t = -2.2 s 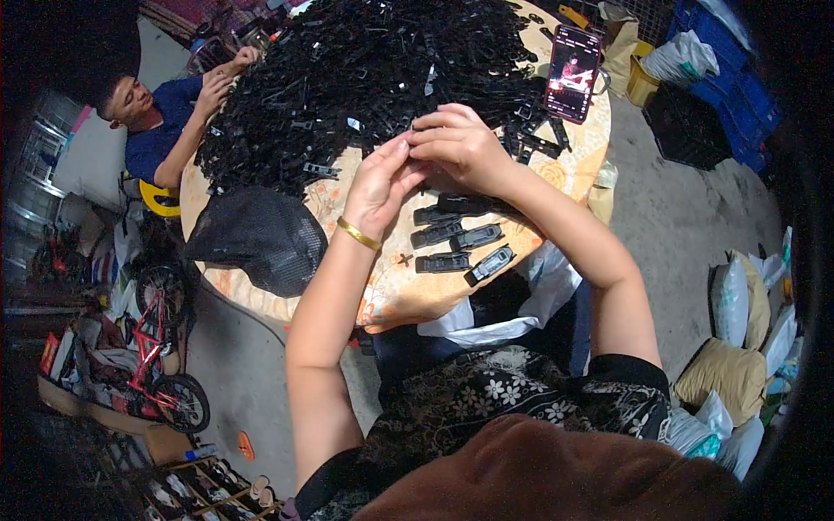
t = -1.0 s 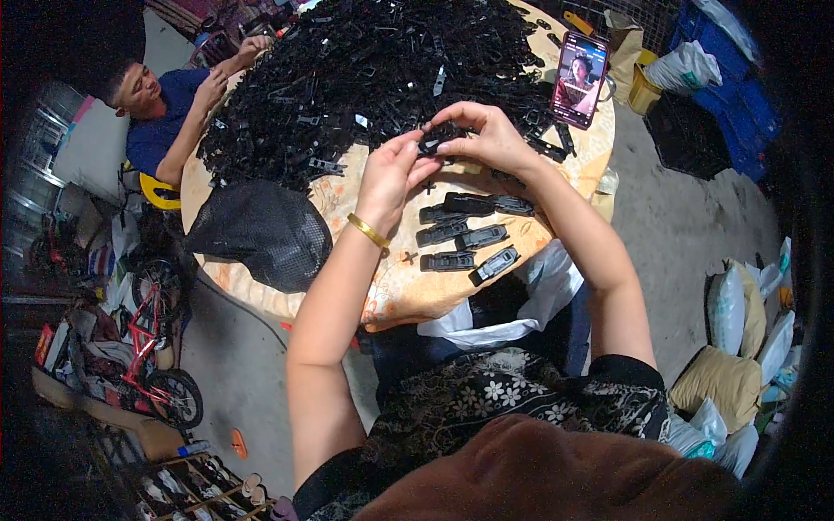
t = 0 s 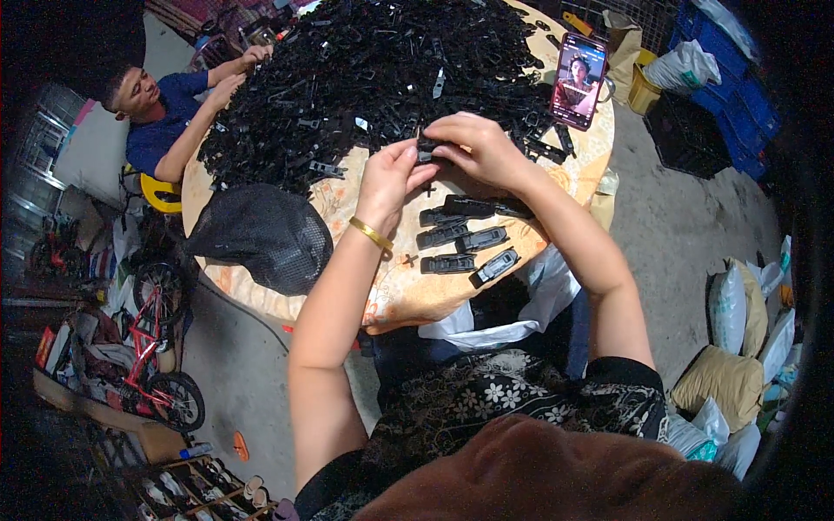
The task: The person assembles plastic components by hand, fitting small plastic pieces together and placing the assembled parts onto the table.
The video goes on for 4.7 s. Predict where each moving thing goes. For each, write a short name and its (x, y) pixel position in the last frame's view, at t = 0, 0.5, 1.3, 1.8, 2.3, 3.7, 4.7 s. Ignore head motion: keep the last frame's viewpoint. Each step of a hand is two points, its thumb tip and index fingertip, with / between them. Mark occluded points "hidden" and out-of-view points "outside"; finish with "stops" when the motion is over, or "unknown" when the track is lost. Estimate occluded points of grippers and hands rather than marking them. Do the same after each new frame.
black plastic buckle: (430, 150) (428, 157) (458, 183) (455, 213) stops
black plastic buckle: hidden hidden hidden hidden (446, 162) (419, 141) (423, 134)
left hand: (411, 146)/(423, 141) (414, 149)/(423, 142) (448, 174)/(452, 168) (463, 184)/(461, 171) (447, 178)/(442, 160) (401, 139)/(409, 130) (416, 144)/(409, 127)
right hand: (438, 152)/(431, 135) (440, 165)/(421, 141) (507, 111)/(501, 105) (480, 183)/(485, 146) (456, 172)/(438, 141) (445, 101)/(441, 87) (432, 138)/(442, 117)

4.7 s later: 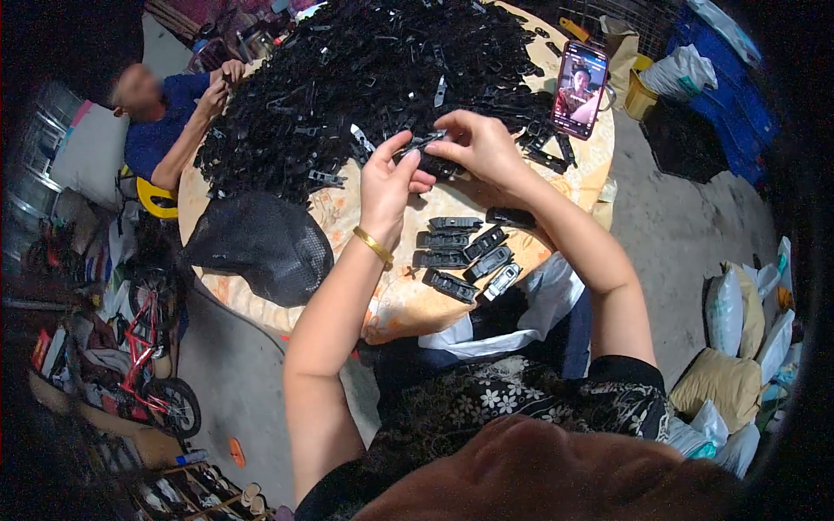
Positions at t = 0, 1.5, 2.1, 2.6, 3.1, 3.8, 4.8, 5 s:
black plastic buckle: (424, 143) (450, 178) (441, 179) (442, 175) (412, 154) (419, 151) (417, 155) (422, 147)
left hand: (417, 154)/(410, 137) (453, 180)/(452, 166) (440, 181)/(439, 168) (444, 173)/(445, 162) (398, 151)/(400, 140) (399, 151)/(402, 137) (412, 152)/(400, 130) (416, 150)/(413, 129)
right hand: (433, 148)/(443, 127) (401, 42)/(399, 17) (348, 62)/(353, 36) (401, 100)/(396, 77) (437, 122)/(435, 115) (431, 143)/(434, 146) (437, 143)/(435, 136) (440, 140)/(435, 137)

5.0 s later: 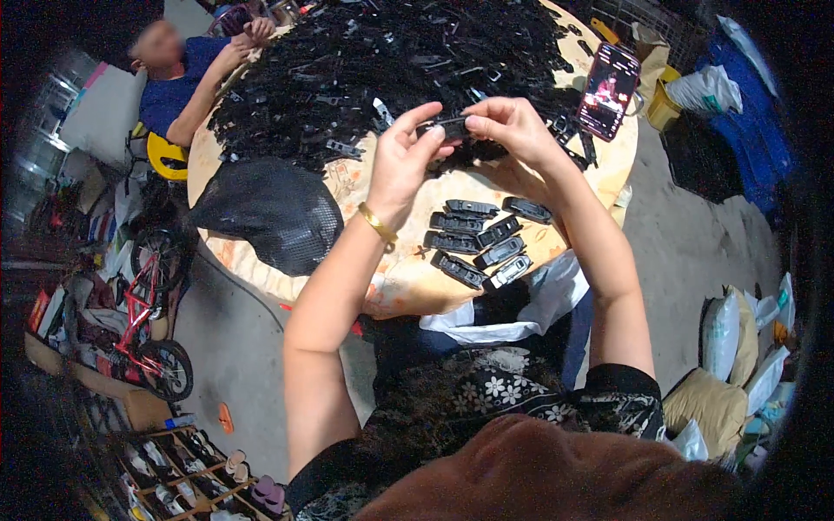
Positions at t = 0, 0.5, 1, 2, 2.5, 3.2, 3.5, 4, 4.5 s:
black plastic buckle: (447, 128) (485, 203) (488, 213) hidden hidden hidden hidden hidden hidden
left hand: (441, 129)/(440, 109) (474, 177)/(469, 153) (474, 172)/(480, 150) (488, 300)/(502, 225) (534, 307)/(562, 284) (473, 186)/(476, 170) (460, 180)/(461, 178) (481, 188)/(489, 166) (422, 130)/(437, 130)
right hand: (466, 122)/(461, 120) (501, 199)/(495, 192) (506, 206)/(505, 200) (505, 281)/(503, 217) (556, 297)/(563, 266) (522, 211)/(517, 199) (475, 122)/(466, 112) (443, 41)/(447, 34) (465, 73)/(464, 66)

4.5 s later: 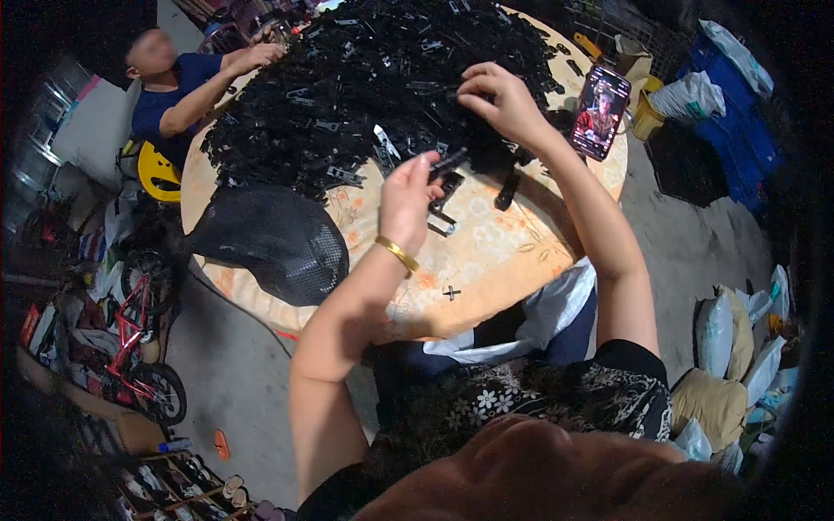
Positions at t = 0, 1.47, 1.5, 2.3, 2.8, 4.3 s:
black plastic buckle: (447, 164) (440, 157) (441, 157) (447, 162) (470, 237) (485, 253)
left hand: (423, 156)/(437, 155) (415, 155)/(420, 141) (420, 157)/(425, 142) (441, 164)/(435, 136) (454, 190)/(442, 168) (420, 156)/(430, 148)
right hand: (465, 98)/(464, 91) (461, 154)/(451, 143) (459, 154)/(451, 145) (464, 164)/(454, 157) (487, 230)/(478, 221) (463, 155)/(460, 144)

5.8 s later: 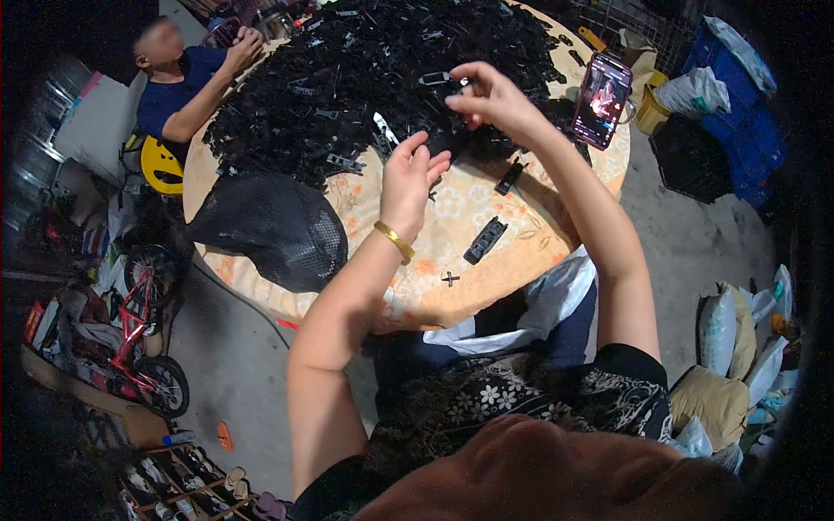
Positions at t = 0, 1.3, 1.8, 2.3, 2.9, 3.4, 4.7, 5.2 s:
black plastic buckle: (431, 156) (468, 151) (486, 232) stops
black plastic buckle: hidden hidden hidden hidden (437, 152) (436, 146) (465, 166) (445, 146)
left hand: (423, 145)/(427, 135) (445, 139)/(448, 124) (464, 179)/(460, 166) (445, 172)/(445, 160) (431, 138)/(432, 134) (416, 135)/(432, 133) (447, 156)/(451, 149) (415, 142)/(432, 137)
right hand: (448, 101)/(452, 79) (475, 149)/(469, 144) (487, 196)/(485, 190) (433, 87)/(429, 80) (414, 72)/(415, 63) (456, 148)/(451, 140) (476, 95)/(480, 72) (449, 153)/(439, 128)

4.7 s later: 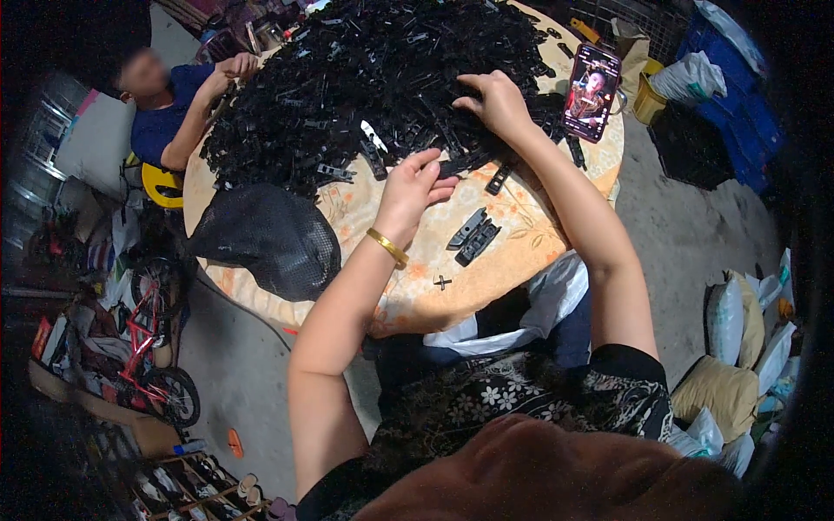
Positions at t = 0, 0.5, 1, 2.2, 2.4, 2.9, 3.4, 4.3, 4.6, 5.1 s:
black plastic buckle: (450, 168) (427, 149) (433, 151) (455, 230) stops
black plastic buckle: hidden hidden hidden hidden hidden (440, 181) (446, 176) (423, 151) (421, 157) (419, 157)
left hand: (432, 159)/(437, 151) (399, 148)/(417, 140) (412, 151)/(417, 141) (417, 172)/(394, 158) (417, 177)/(401, 158) (454, 179)/(450, 180) (447, 179)/(446, 171) (406, 139)/(413, 142) (408, 144)/(425, 158) (404, 141)/(423, 154)
right hand: (460, 96)/(462, 72) (433, 156)/(421, 132) (435, 163)/(418, 141) (478, 227)/(464, 221) (450, 196)/(448, 189) (400, 123)/(386, 113) (396, 87)/(385, 82) (447, 146)/(439, 134) (443, 166)/(432, 156) (445, 165)/(428, 153)

